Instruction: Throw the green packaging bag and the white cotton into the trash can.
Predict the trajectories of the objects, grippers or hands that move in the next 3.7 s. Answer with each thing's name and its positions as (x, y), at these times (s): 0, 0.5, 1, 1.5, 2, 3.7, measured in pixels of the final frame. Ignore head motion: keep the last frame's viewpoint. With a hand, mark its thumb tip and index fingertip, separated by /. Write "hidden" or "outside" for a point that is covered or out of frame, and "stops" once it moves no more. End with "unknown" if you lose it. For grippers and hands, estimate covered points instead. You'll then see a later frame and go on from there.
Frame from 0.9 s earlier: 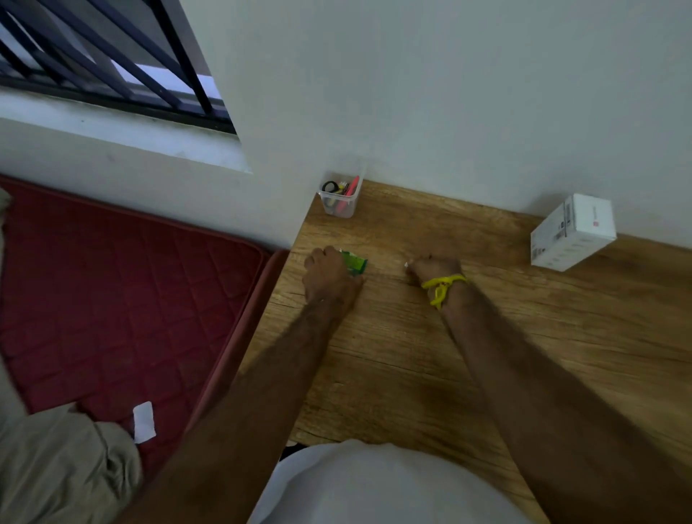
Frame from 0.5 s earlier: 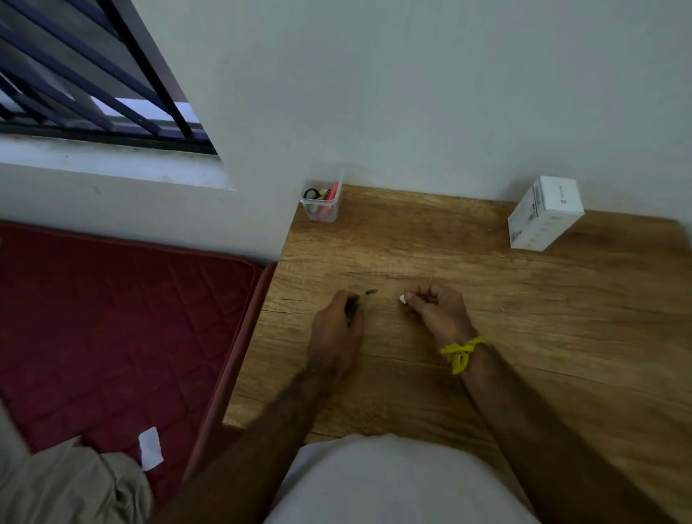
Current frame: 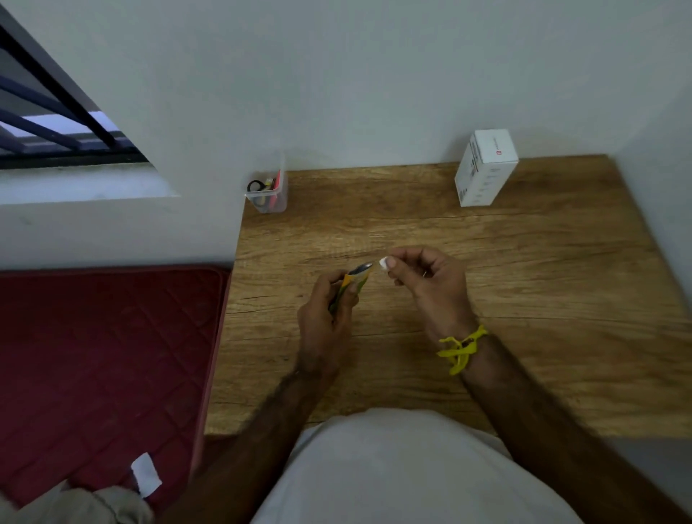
green packaging bag: (350, 282) (370, 286) (369, 285) (368, 287) (365, 277) (528, 434)
left hand: (352, 284)/(353, 270) (373, 291)/(373, 273) (372, 290)/(371, 271) (370, 295)/(369, 271) (362, 293)/(358, 267) (488, 433)/(488, 385)
right hand: (386, 262)/(388, 256) (391, 269)/(391, 264) (388, 276)/(383, 270) (385, 272)/(381, 271) (376, 285)/(367, 268) (553, 453)/(549, 454)

